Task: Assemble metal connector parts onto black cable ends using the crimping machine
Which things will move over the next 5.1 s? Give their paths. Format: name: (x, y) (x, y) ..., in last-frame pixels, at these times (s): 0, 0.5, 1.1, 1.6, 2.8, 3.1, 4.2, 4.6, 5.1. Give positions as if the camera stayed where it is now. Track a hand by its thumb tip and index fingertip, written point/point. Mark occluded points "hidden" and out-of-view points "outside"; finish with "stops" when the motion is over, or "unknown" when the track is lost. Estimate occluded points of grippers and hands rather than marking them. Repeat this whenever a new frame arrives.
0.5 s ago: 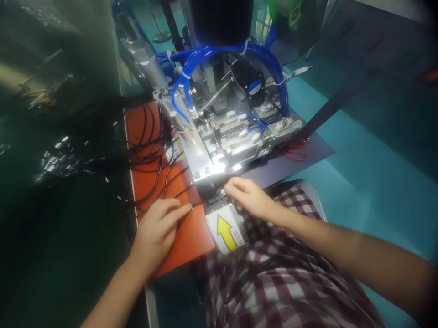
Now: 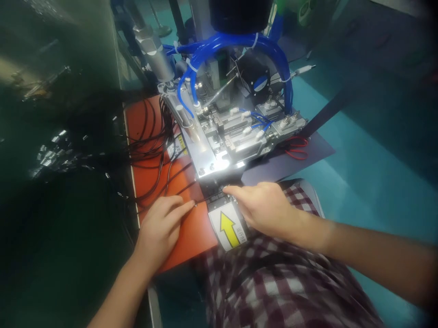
black cable with metal tip: (196, 202) (195, 204) (195, 203) (195, 205) (190, 207) (190, 208) (180, 181) (180, 184) (173, 183)
black cable with metal tip: hidden hidden hidden hidden hidden hidden (251, 252) (241, 276) outside
left hand: (178, 212)/(194, 206) (177, 213)/(193, 205) (178, 213)/(192, 205) (178, 214)/(193, 206) (172, 219)/(190, 210) (169, 220)/(190, 210) (167, 191)/(182, 185) (168, 191)/(183, 185) (169, 192)/(176, 185)
right hand: (243, 200)/(226, 192) (227, 181)/(239, 196) (238, 193)/(227, 190) (238, 181)/(235, 188) (226, 200)/(223, 194) (250, 196)/(230, 183) (261, 257)/(256, 261) (248, 278)/(242, 283) outside

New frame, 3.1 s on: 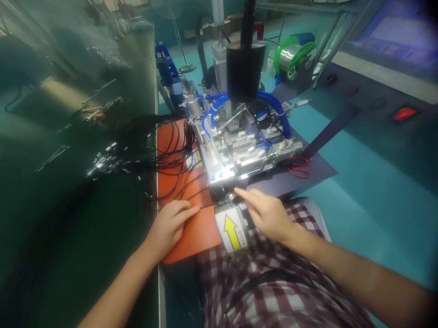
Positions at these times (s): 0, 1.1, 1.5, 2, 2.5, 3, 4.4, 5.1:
black cable with metal tip: (201, 208) (195, 185) (195, 188) (190, 186) hidden hidden hidden hidden
black cable with metal tip: hidden (251, 260) (240, 280) (190, 316) (224, 264) (223, 247) (226, 225) (222, 217)
left hand: (184, 215)/(201, 209) (185, 192)/(196, 189) (185, 193)/(197, 189) (186, 193)/(192, 188) (213, 279)/(225, 271) (217, 257)/(227, 254) (225, 232)/(229, 235) (222, 226)/(225, 220)
right hand: (251, 203)/(236, 190) (260, 264)/(255, 269) (247, 282)/(241, 286) outside (244, 274)/(242, 278) (228, 240)/(230, 246) (232, 225)/(236, 230) (230, 219)/(232, 227)

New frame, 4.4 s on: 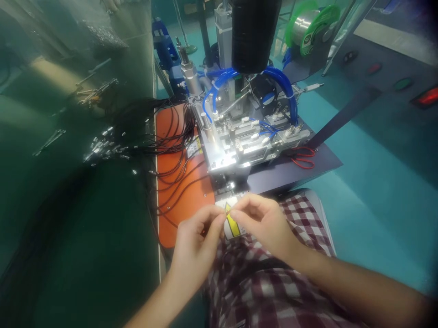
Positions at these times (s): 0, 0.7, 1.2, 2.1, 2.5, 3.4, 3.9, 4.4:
black cable with metal tip: (226, 212) (222, 205) (224, 203) (229, 206) (228, 202) (226, 204) (226, 208) (226, 208)
left hand: (225, 219)/(229, 222) (222, 213)/(225, 208) (223, 207)/(225, 205) (231, 202)/(228, 211) (229, 203)/(227, 212) (227, 208)/(221, 217) stops
right hand: (232, 212)/(236, 218) (230, 206)/(232, 215) (227, 206)/(233, 216) (231, 210)/(237, 220) (233, 205)/(234, 204) (232, 200)/(231, 202) (229, 209)/(232, 213) (229, 211)/(231, 215)

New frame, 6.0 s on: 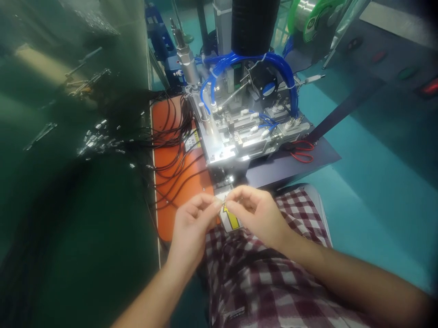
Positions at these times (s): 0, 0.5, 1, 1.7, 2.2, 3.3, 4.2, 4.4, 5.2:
black cable with metal tip: (223, 200) (223, 200) (222, 201) (220, 201) (228, 190) (227, 176) stops
left hand: (224, 201)/(219, 211) (223, 201)/(221, 209) (222, 201)/(219, 206) (226, 205)/(222, 215) (228, 191)/(224, 194) (217, 185)/(225, 178) stops
right hand: (227, 205)/(226, 206) (225, 204)/(228, 208) (225, 206)/(229, 214) (221, 201)/(225, 209) (230, 198)/(230, 198) (237, 176)/(237, 181) (236, 177)/(237, 181) (236, 177)/(237, 181) (236, 177)/(237, 178)

